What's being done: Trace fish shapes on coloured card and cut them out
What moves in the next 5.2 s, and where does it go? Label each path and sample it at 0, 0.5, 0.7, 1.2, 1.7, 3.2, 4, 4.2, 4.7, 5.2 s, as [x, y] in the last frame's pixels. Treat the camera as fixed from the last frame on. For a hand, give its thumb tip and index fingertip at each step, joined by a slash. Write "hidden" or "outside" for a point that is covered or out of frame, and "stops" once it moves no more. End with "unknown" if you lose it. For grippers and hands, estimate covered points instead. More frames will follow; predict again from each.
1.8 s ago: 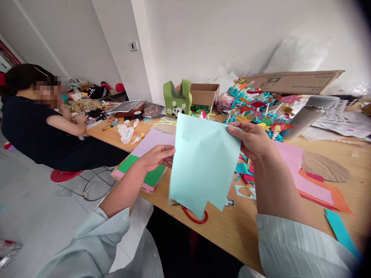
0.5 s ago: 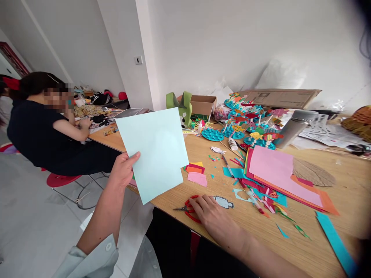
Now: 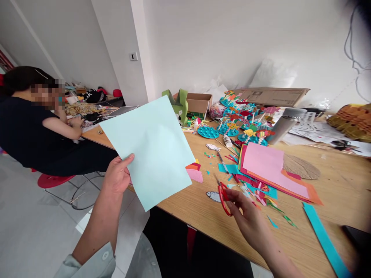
light blue card sheet: [152, 151] [141, 156] [149, 163] [155, 164] [174, 176] [191, 207] [194, 201] [191, 197] stops
red-handled scissors: [223, 195] [229, 203] [226, 202] [226, 201] [264, 197] [264, 195] [250, 197] [245, 197] [267, 198] [254, 207]
paper fish template: [214, 196] [214, 196] [217, 195] [218, 194] [239, 187] [237, 187] [228, 196] stops
left hand: [138, 155]/[136, 151] [127, 164]/[126, 157] [136, 168]/[133, 161] [144, 169]/[142, 164] [162, 178]/[161, 171] [180, 215]/[180, 215] [188, 218]/[186, 237] [191, 238]/[178, 252] [247, 236]/[244, 214] [241, 229]/[235, 204]
right hand: [226, 199]/[222, 193] [230, 199]/[227, 202] [227, 200]/[224, 203] [226, 199]/[223, 200] [244, 190]/[249, 190] [243, 189]/[248, 189] [234, 194]/[237, 194] [234, 195]/[236, 197] [254, 195]/[256, 197] [248, 210]/[251, 216]

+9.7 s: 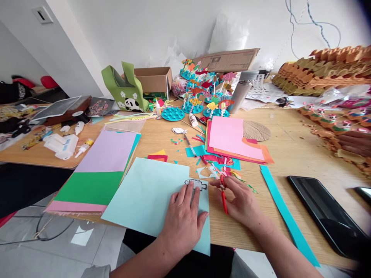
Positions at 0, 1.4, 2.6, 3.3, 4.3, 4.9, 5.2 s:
red-handled scissors: [223, 194] [245, 209] [247, 206] stops
red and white pen: [221, 171] [221, 171] [231, 165] [203, 172] [199, 171] stops
right hand: [219, 190]/[218, 193] [240, 199]/[249, 205] [212, 161]/[216, 155] [196, 168]/[197, 176] [193, 169]/[194, 175] stops

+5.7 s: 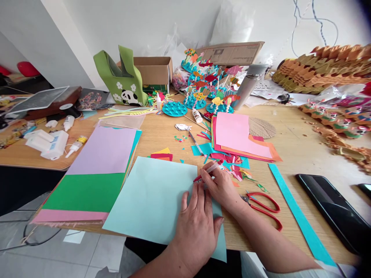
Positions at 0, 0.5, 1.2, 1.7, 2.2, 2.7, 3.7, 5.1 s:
left hand: [222, 217]/[209, 189] [221, 216]/[209, 190] [229, 218]/[209, 189] [228, 213]/[209, 188] [224, 208]/[210, 187] stops
right hand: [202, 169]/[203, 176] [205, 168]/[207, 176] [208, 167]/[209, 173] [207, 167]/[209, 174] [208, 167]/[209, 174] [208, 167]/[210, 174] [210, 166]/[211, 173] [212, 166]/[215, 173]

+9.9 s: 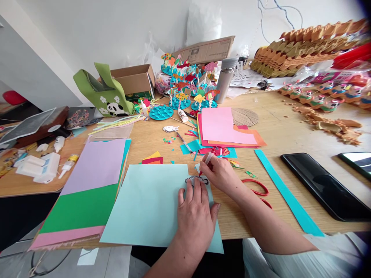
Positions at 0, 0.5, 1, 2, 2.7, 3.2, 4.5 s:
red and white pen: [205, 164] [208, 166] [210, 167] stops
right hand: [202, 163]/[205, 168] [204, 168]/[206, 173] [206, 165]/[209, 173] [205, 165]/[209, 174] [207, 166]/[211, 174] [208, 166]/[213, 173] [208, 168]/[209, 172]

